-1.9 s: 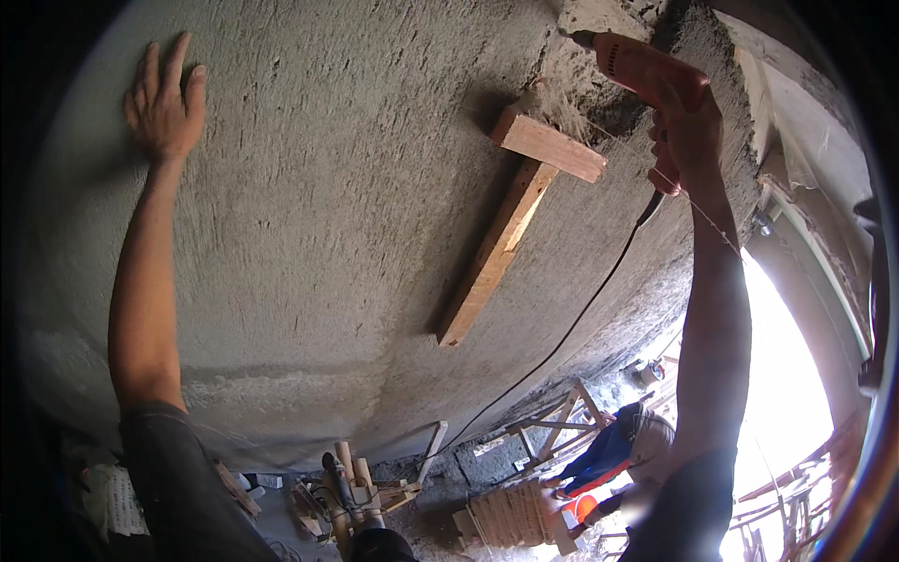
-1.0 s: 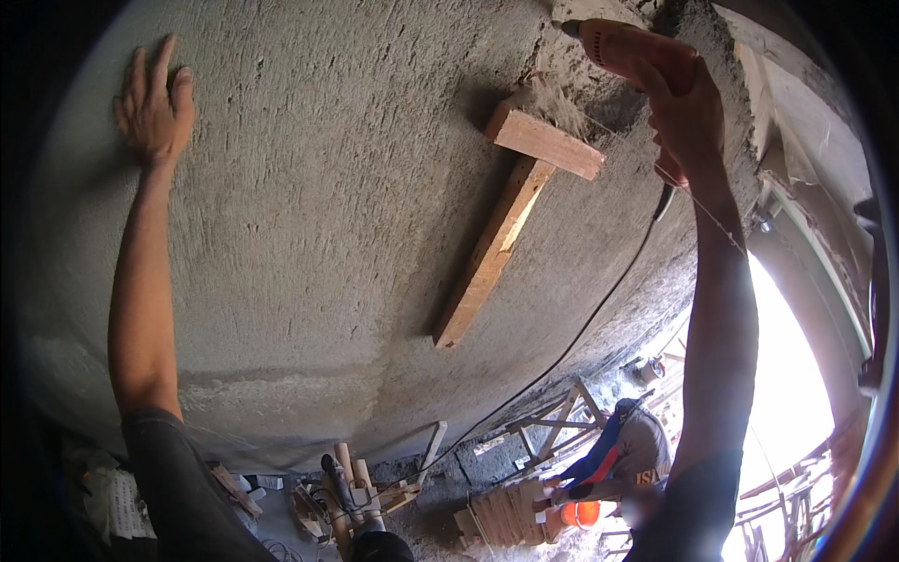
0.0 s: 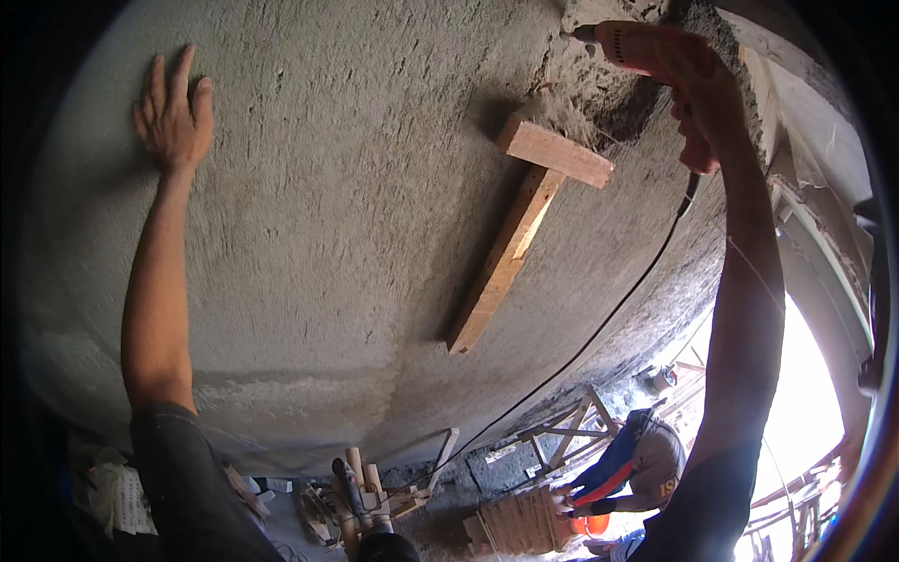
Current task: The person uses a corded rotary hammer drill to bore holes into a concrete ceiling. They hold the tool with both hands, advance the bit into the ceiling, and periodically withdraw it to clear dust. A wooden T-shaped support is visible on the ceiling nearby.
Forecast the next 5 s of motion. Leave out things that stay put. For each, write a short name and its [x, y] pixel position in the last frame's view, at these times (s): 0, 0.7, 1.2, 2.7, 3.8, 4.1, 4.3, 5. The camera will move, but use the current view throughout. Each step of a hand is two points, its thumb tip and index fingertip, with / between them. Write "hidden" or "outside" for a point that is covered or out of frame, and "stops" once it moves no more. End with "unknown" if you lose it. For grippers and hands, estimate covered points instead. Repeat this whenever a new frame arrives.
red corded electric drill: [655, 52] [638, 55] [657, 62] [524, 477] [352, 487] [333, 498] [328, 497] [323, 494]
left hand: [205, 82]/[190, 46] [208, 81]/[191, 46] [207, 82]/[190, 47] [423, 419]/[426, 423] [316, 451]/[340, 460] [294, 469]/[317, 478] [288, 469]/[311, 477] [287, 463]/[307, 471]
right hand: [657, 46]/[671, 51] [624, 51]/[650, 39] [651, 63]/[671, 68] [509, 498]/[540, 478] [600, 177]/[597, 147] [562, 116]/[552, 81] [554, 124]/[543, 97] [542, 116]/[537, 106]

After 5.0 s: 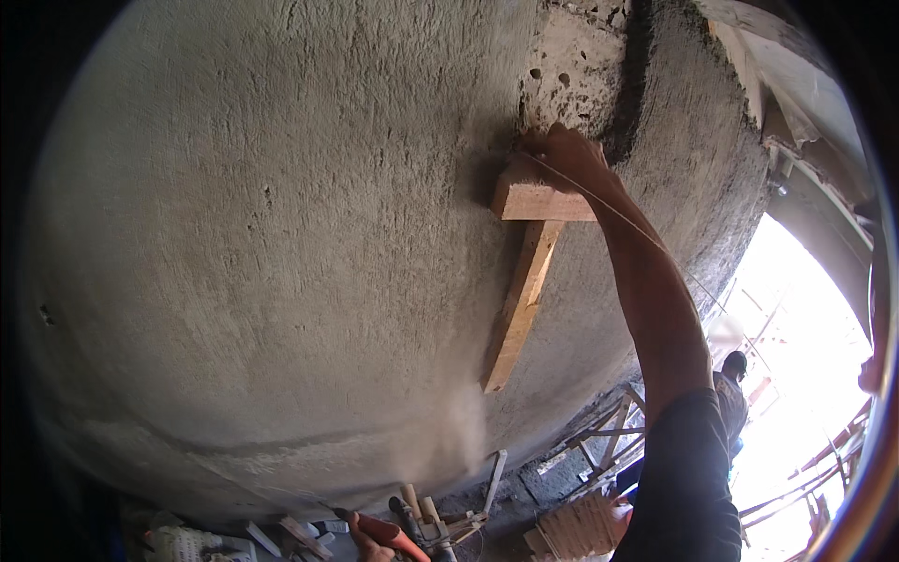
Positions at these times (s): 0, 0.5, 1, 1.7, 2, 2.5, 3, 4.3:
red corded electric drill: [385, 535] [399, 527] [390, 531] [388, 530] [387, 530] [385, 535] [373, 552] [538, 491]
left hand: [348, 512]/[367, 517] [367, 504]/[383, 509] [357, 505]/[378, 510] [357, 505]/[377, 514] [355, 506]/[375, 510] [348, 511]/[366, 521] [339, 533]/[359, 537] [526, 449]/[538, 459]
right hand: [530, 159]/[523, 147] [543, 161]/[531, 144] [527, 186]/[522, 156] [512, 194]/[507, 170] [573, 199]/[563, 179] [525, 193]/[518, 177] [641, 299]/[632, 290] [522, 522]/[557, 482]

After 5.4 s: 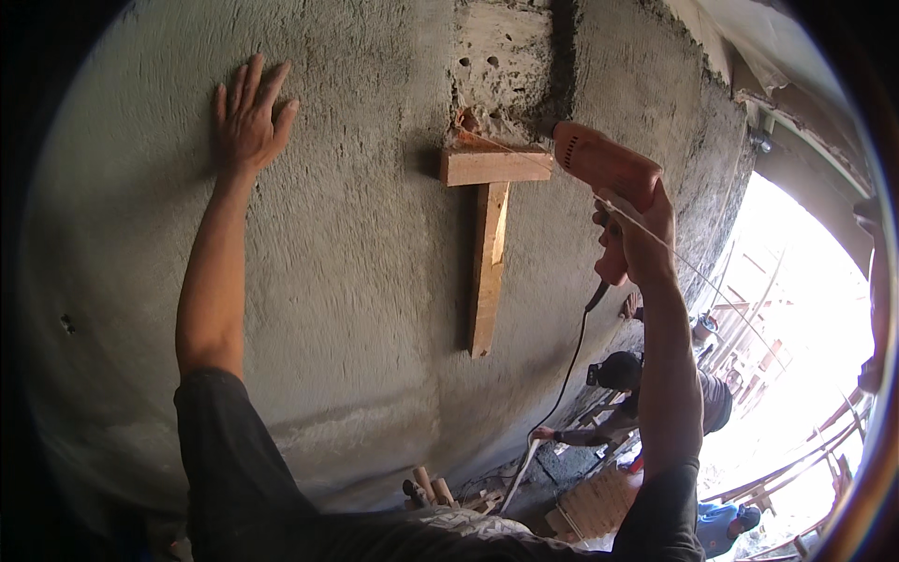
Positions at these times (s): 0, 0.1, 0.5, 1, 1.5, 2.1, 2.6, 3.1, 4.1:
red corded electric drill: [611, 167] [600, 162] [559, 140] [556, 133] [554, 125] [569, 134] [560, 117] [591, 131] [557, 66]
right hand: [603, 192]/[619, 179] [592, 184]/[608, 170] [554, 163]/[573, 147] [555, 164]/[574, 133] [549, 146]/[568, 115] [570, 160]/[585, 143] [559, 142]/[573, 114] [592, 154]/[611, 134] [553, 90]/[568, 55]

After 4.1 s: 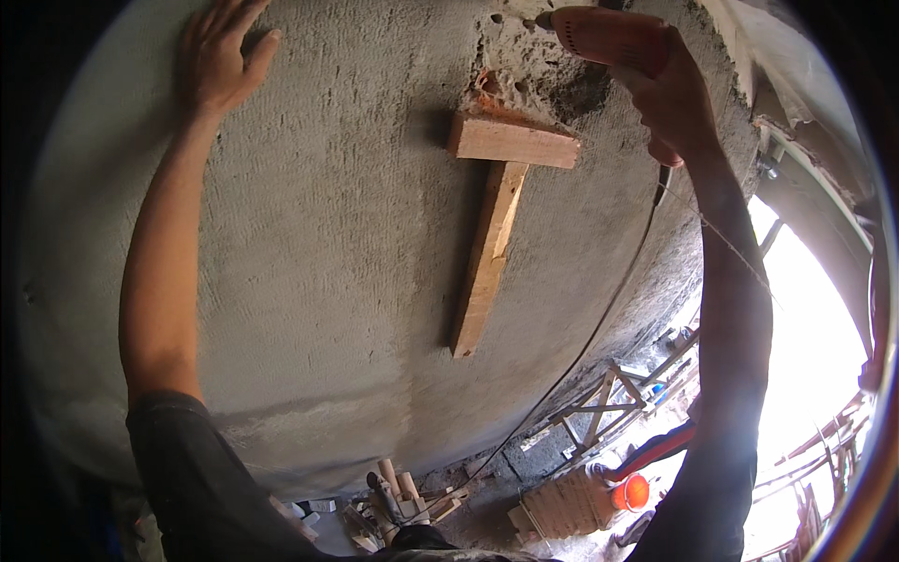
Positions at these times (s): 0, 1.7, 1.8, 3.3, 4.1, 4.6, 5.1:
red corded electric drill: [615, 39] [606, 53] [605, 52] [635, 65] [605, 37] [630, 68] [606, 48]
left hand: [263, 40]/outside [276, 38]/outside [275, 40]/outside [272, 37]/outside stops
right hand: [607, 65]/[629, 31] [587, 64]/[625, 34] [588, 65]/[626, 34] [624, 85]/[654, 87] [587, 50]/[614, 28] [617, 88]/[651, 85] [595, 64]/[630, 39]

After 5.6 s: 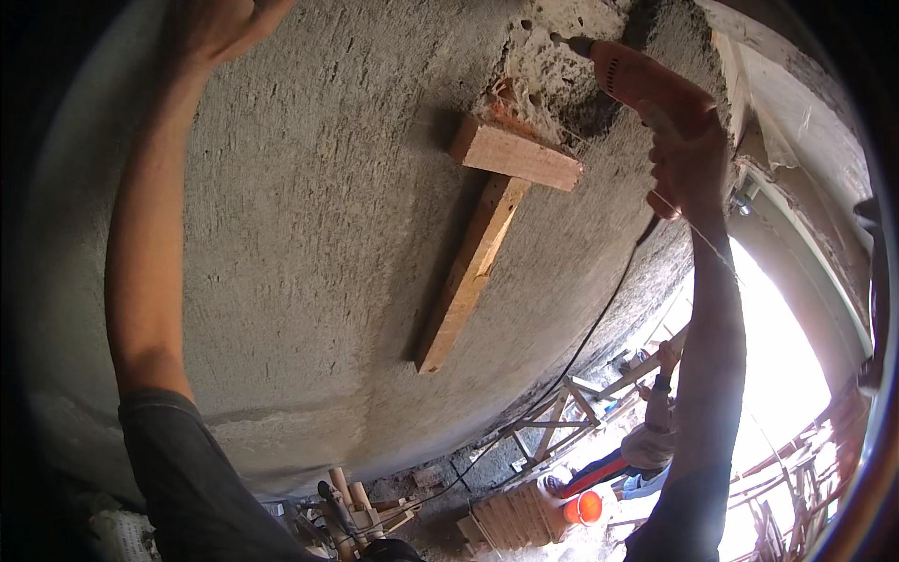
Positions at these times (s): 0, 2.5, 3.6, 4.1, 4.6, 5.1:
red corded electric drill: [655, 90] [593, 439] [410, 422] [377, 410] [373, 405] [400, 512]
right hand: [639, 109]/[669, 107] [601, 475]/[576, 461] [404, 469]/[447, 427] [380, 463]/[405, 416] [382, 450]/[400, 403] [392, 538]/[422, 497]

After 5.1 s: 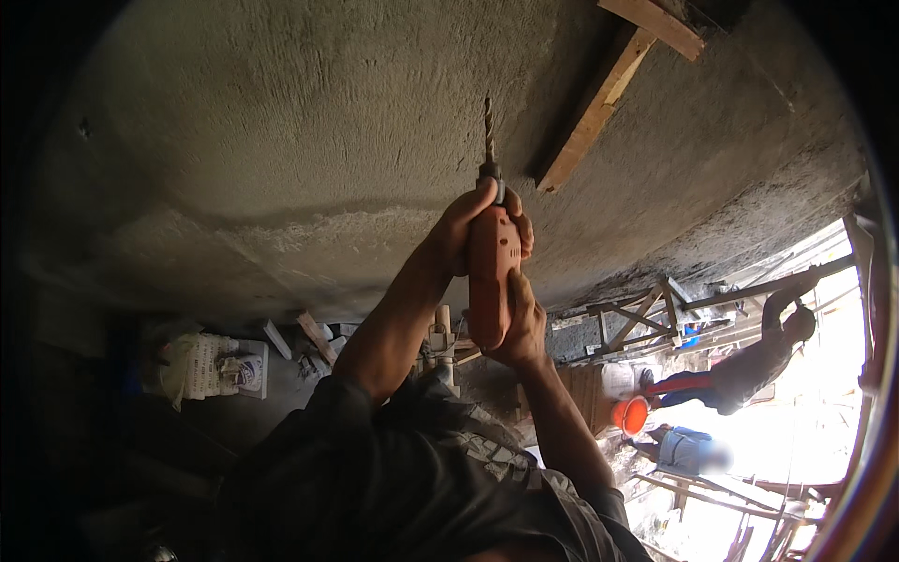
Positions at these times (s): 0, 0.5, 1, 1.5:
red corded electric drill: [493, 271] [526, 293] [529, 311] [533, 314]
left hand: [483, 175]/[513, 208] [510, 169]/[528, 223] [551, 229]/[547, 263] [562, 244]/[549, 263]
right hand: [473, 310]/[517, 263] [519, 337]/[566, 293] [507, 351]/[552, 312] [507, 344]/[550, 313]

